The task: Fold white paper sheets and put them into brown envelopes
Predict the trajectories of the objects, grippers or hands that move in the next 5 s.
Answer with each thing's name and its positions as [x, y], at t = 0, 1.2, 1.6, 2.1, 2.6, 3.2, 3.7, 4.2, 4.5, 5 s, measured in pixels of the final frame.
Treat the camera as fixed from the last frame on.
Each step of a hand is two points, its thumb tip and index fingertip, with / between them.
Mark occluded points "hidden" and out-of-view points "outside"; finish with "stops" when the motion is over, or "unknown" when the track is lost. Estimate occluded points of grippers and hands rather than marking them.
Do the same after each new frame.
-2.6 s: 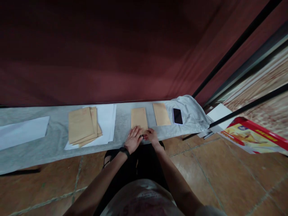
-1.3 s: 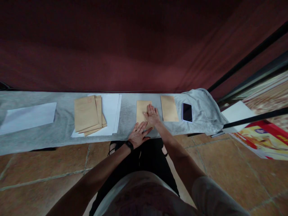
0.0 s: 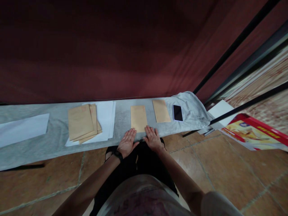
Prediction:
brown envelope: [139, 119] [138, 118] [138, 117] [127, 118] [126, 122] [126, 123] [130, 120] [150, 117] [162, 108] [162, 110]
left hand: [138, 142]/[136, 132] [139, 132]/[142, 126] unknown
right hand: [144, 138]/[145, 128] [148, 131]/[144, 126] [151, 127]/[148, 124] [146, 129]/[144, 123] [130, 132]/[128, 127] [128, 122]/[129, 115] [135, 137]/[133, 131] [149, 127]/[148, 132] [160, 118]/[161, 122] [159, 118]/[159, 121]

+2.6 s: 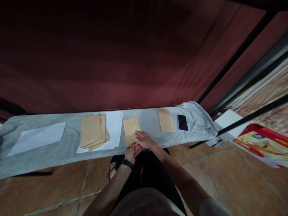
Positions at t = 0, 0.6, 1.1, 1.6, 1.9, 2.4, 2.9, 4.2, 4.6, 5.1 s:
brown envelope: [133, 131] [133, 132] [136, 129] [155, 126] [167, 118] [166, 120] stops
left hand: [136, 143]/[138, 143] [135, 143]/[139, 145] [142, 144]/[141, 148] [152, 146]/[151, 143] [144, 150]/[148, 148] [143, 153]/[147, 148] [138, 148]/[140, 143] [114, 143]/[112, 143] [111, 144]/[111, 142] [111, 144]/[111, 142]
right hand: [136, 140]/[135, 135] [134, 131]/[136, 124] [141, 146]/[139, 140] [154, 136]/[154, 141] [165, 127]/[166, 131] [164, 127]/[165, 130] [165, 127]/[165, 130] [163, 134]/[162, 134] stops

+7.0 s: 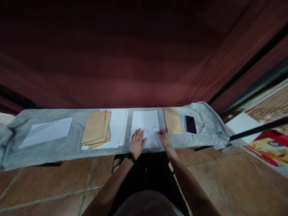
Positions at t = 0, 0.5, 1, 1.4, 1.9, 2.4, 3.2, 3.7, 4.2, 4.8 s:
left hand: [145, 140]/[143, 133] [146, 138]/[143, 130] [141, 135]/[140, 127] [142, 130]/[139, 123] [142, 120]/[140, 114] [140, 119]/[137, 114] [140, 141]/[139, 132] [146, 150]/[148, 141] [145, 151]/[146, 142] [145, 135]/[142, 128]
right hand: [158, 133]/[157, 133] [161, 130]/[160, 127] [147, 134]/[148, 127] [151, 129]/[154, 123] [148, 117]/[150, 112] [150, 116]/[153, 113] [154, 139]/[158, 131] [150, 143]/[151, 135] [156, 144]/[159, 136] [151, 138]/[153, 130]

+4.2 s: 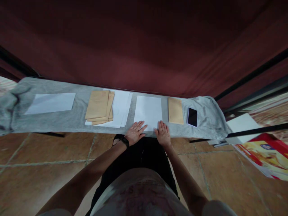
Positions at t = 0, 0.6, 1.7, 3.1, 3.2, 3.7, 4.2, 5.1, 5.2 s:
left hand: [144, 135]/[147, 126] [146, 120]/[144, 113] [147, 103]/[147, 99] [149, 103]/[150, 98] [152, 106]/[155, 102] [154, 104]/[157, 101] [149, 118]/[152, 113] [137, 132]/[137, 123] [139, 132]/[138, 122]
right hand: [156, 130]/[159, 123] [152, 124]/[154, 117] [149, 103]/[149, 98] [146, 123]/[145, 116] [146, 123]/[145, 116] [146, 123]/[145, 116] [154, 120]/[151, 116] [155, 127]/[157, 120] [155, 127]/[157, 120]

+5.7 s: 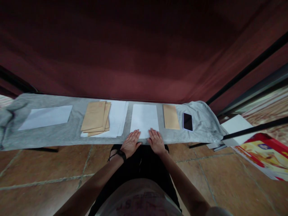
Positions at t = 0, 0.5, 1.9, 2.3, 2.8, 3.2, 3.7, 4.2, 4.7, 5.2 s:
left hand: [140, 143]/[141, 133] [133, 141]/[136, 134] [133, 132]/[133, 126] [133, 127]/[132, 121] [133, 126]/[130, 119] [132, 126]/[131, 119] [132, 127]/[135, 122] [145, 132]/[147, 125] [139, 128]/[137, 121] [135, 128]/[131, 121]
right hand: [149, 139]/[149, 131] [154, 139]/[155, 131] [159, 129]/[157, 129] [157, 126]/[157, 126] [156, 126]/[159, 120] [157, 127]/[158, 120] [156, 127]/[157, 121] [143, 127]/[142, 122] [147, 128]/[151, 121] [154, 128]/[158, 122]

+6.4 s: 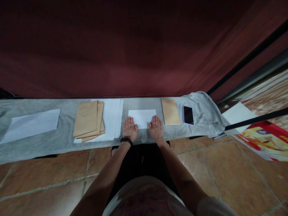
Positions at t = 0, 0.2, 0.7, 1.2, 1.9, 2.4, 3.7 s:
left hand: [135, 126]/[131, 119] [135, 124]/[131, 118] [141, 120]/[140, 114] [137, 118]/[131, 112] [142, 127]/[139, 120] [138, 128]/[132, 121] [139, 132]/[131, 124]
right hand: [149, 124]/[154, 117] [152, 123]/[157, 117] [143, 119]/[143, 114] [148, 117]/[154, 111] [144, 125]/[146, 118] [149, 126]/[154, 119] [148, 131]/[153, 123]

